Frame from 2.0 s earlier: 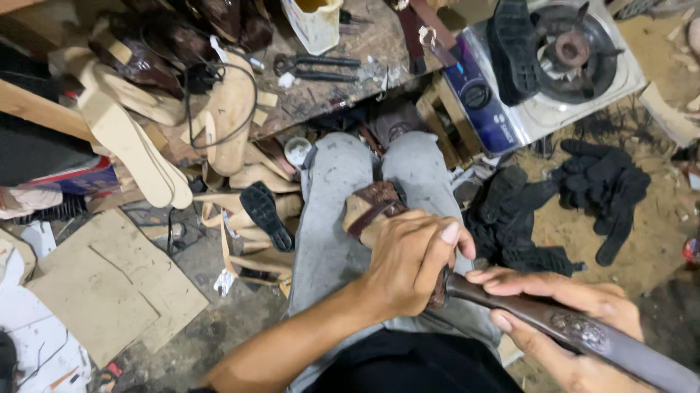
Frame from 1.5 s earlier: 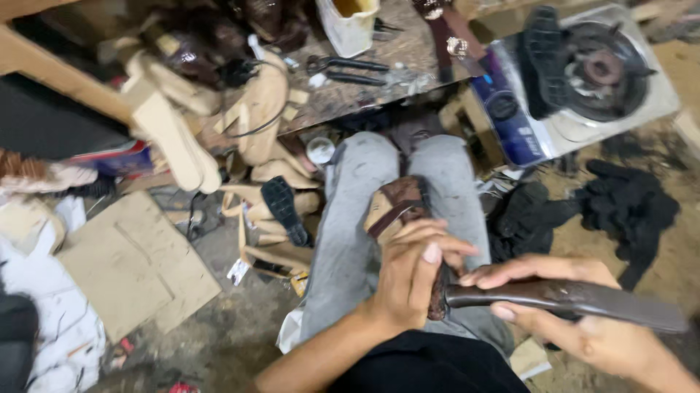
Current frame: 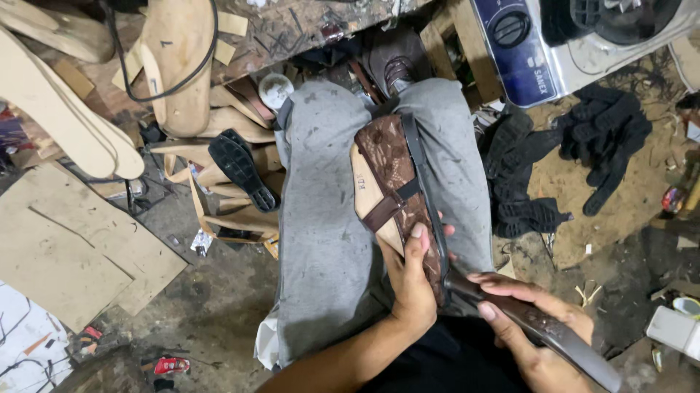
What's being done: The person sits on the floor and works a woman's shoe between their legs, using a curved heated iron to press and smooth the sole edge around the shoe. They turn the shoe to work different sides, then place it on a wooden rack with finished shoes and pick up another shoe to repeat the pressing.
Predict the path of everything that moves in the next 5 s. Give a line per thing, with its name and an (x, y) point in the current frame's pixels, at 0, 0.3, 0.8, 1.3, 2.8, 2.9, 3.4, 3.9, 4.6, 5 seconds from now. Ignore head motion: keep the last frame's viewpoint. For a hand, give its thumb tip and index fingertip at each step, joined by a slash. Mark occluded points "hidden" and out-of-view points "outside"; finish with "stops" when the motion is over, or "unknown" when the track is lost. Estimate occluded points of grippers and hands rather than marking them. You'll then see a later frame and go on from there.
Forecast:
brown patterned shoe with gold buckle: (402, 207) (399, 202) (400, 194) (400, 193) (425, 251) (425, 277) (431, 261) (430, 208) (424, 177) (422, 171)
curved metal hammer with black handle: (538, 323) (535, 284) (530, 243) (520, 192) (540, 216) (527, 246) (531, 232) (531, 174) (531, 148) (537, 123)
left hand: (418, 227)/(407, 207) (414, 225)/(407, 202) (415, 217)/(397, 192) (415, 215)/(393, 193) (420, 253)/(393, 213) (390, 232)/(382, 203) (433, 184)/(436, 174) (437, 145)/(437, 138) (431, 134)/(432, 127) (427, 131)/(429, 129)
right hand: (487, 301)/(486, 284) (484, 277)/(481, 261) (478, 241)/(478, 225) (463, 198)/(464, 184) (507, 213)/(486, 199) (508, 245)/(485, 232) (503, 231)/(487, 216) (500, 180)/(486, 172) (500, 155)/(492, 149) (496, 148)/(484, 137)

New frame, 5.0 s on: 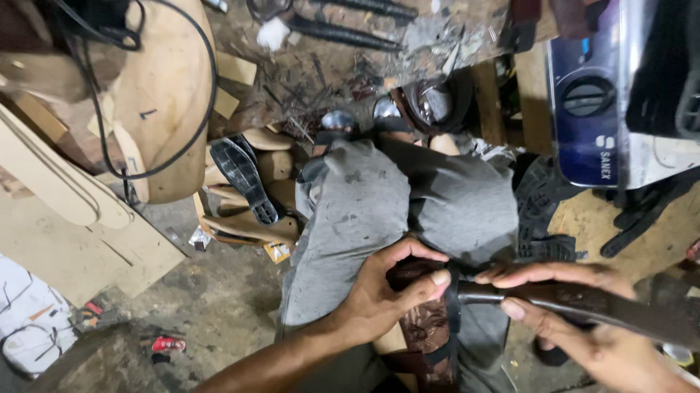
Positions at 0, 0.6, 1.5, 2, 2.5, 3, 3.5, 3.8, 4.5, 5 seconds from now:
brown patterned shoe with gold buckle: (427, 333) (424, 334) outside outside outside outside (414, 375) (409, 323) (412, 302) (418, 359)
curved metal hammer with black handle: (574, 300) (576, 283) outside outside outside outside outside outside outside outside
left hand: (440, 282)/(444, 268) (435, 274)/(427, 274) outside outside outside outside outside/(417, 372) (412, 359)/(406, 332) (414, 346)/(406, 319) outside/(418, 359)
right hand: (518, 311)/(507, 286) (505, 291)/(500, 272) outside outside outside outside outside outside outside/(477, 375) outside

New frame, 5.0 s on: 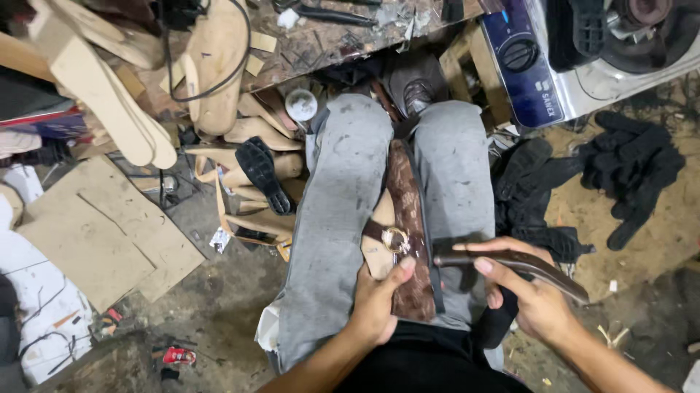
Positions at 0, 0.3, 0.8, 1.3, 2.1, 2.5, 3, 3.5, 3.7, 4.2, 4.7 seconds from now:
brown patterned shoe with gold buckle: (405, 234) (402, 253) (400, 231) (404, 232) (406, 226) (405, 225) (407, 232) stops
curved metal hammer with black handle: (516, 262) (506, 319) (496, 262) (499, 250) (500, 204) (502, 197) (498, 167) (504, 199) (582, 203) (541, 210) (509, 178)
left hand: (408, 263)/(406, 239) (402, 282)/(400, 261) (401, 266)/(392, 242) (407, 267)/(399, 251) (410, 260)/(406, 249) (411, 257)/(404, 239) (412, 267)/(403, 250) (409, 272)/(400, 254) (410, 273)/(400, 250) (409, 270)/(399, 251) (404, 270)/(395, 247)
right hand: (477, 266)/(465, 253) (465, 306)/(465, 288) (453, 260)/(447, 250) (459, 241)/(457, 230) (466, 199)/(456, 197) (458, 194)/(458, 184) (449, 186)/(445, 167) (444, 194)/(443, 171) (529, 202)/(519, 182) (486, 206)/(486, 183) (450, 185)/(444, 162)

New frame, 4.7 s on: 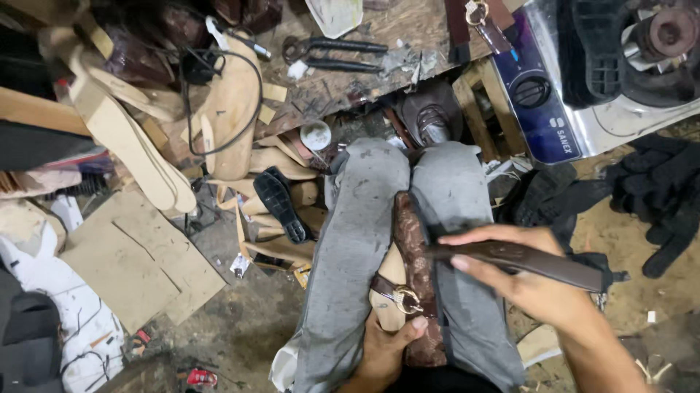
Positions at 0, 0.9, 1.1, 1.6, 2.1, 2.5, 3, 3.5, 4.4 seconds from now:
brown patterned shoe with gold buckle: (413, 284) (421, 299) (402, 250) (414, 188) (403, 181) (403, 176) (407, 182) (410, 187) (403, 180)
curved metal hammer with black handle: (516, 258) (560, 224) (569, 240) (560, 314) (474, 236) (451, 224) (519, 318) (628, 320) (559, 327)
left hand: (415, 323)/(406, 295) (409, 339)/(404, 290) (336, 267)/(340, 230) (335, 157)/(335, 161) (332, 150)/(334, 148) (332, 150)/(332, 147) (336, 155)/(337, 152) (308, 145)/(338, 154) (310, 144)/(329, 157)
right hand: (454, 260)/(448, 236) (531, 241)/(529, 228) (525, 251)/(527, 234) (491, 283)/(496, 262) (455, 266)/(468, 243) (428, 259)/(436, 237) (435, 277)/(437, 268) (515, 316)/(524, 289) (461, 316)/(471, 295)

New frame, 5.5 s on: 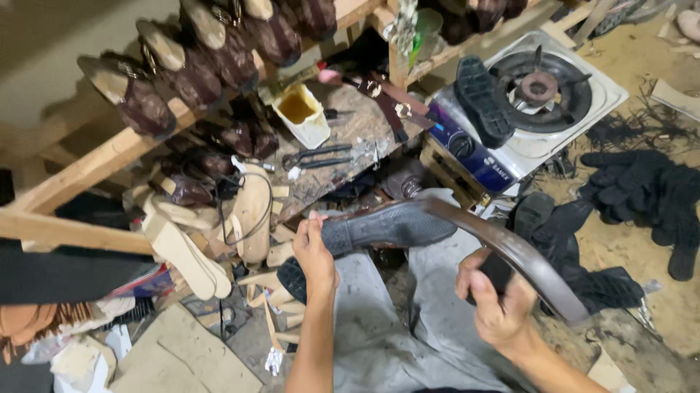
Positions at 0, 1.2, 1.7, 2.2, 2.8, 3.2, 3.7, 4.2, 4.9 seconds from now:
brown patterned shoe with gold buckle: (385, 227) (383, 222) (387, 223) (385, 227) (387, 225) (387, 223) (397, 229) (405, 262) (402, 267)
curved metal hammer with black handle: (509, 249) (502, 233) (442, 249) (544, 323) (358, 263) (375, 248) (418, 286) outside outside
left hand: (313, 218)/(324, 225) (312, 215)/(324, 219) (317, 210)/(332, 217) (314, 213)/(330, 216) (286, 228)/(324, 212) (286, 226)/(325, 213) (309, 225)/(335, 221) (302, 257)/(344, 235) (304, 255)/(339, 250)
right hand: (474, 262)/(469, 250) (482, 263)/(482, 264) (421, 269)/(424, 266) (497, 350)/(464, 309) (363, 274)/(371, 261) (374, 267)/(379, 253) (421, 298)/(425, 281) (488, 293)/(507, 267) (438, 297)/(435, 246)

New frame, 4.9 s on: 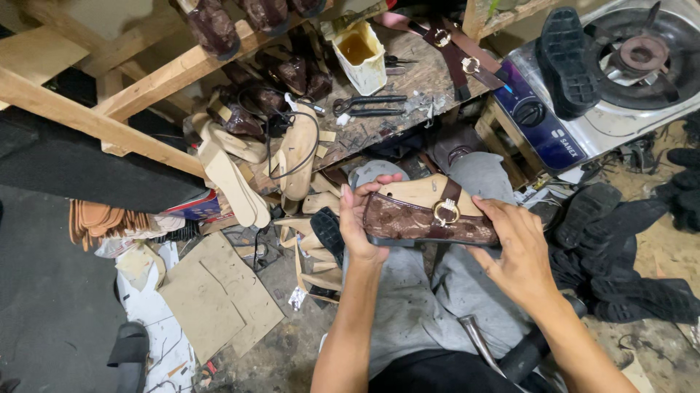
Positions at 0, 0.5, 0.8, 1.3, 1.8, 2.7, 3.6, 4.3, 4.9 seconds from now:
brown patterned shoe with gold buckle: (437, 216) (438, 222) (442, 219) (442, 287) (433, 264) (473, 244) (472, 232) (485, 245) (491, 263)
left hand: (342, 190)/(377, 190) (351, 200)/(368, 195) (354, 194)/(369, 186) (407, 289)/(458, 292) (410, 283)/(413, 256) (423, 265)/(417, 224) (434, 273)/(426, 225) (468, 242)/(449, 176) (506, 259)/(508, 228)
right hand: (468, 252)/(477, 199) (487, 253)/(512, 203) (485, 246)/(524, 196) (496, 259)/(485, 209) (474, 268)/(474, 241) (505, 258)/(470, 244) (500, 240)/(472, 228) (510, 303)/(514, 235) (488, 305)/(522, 274)

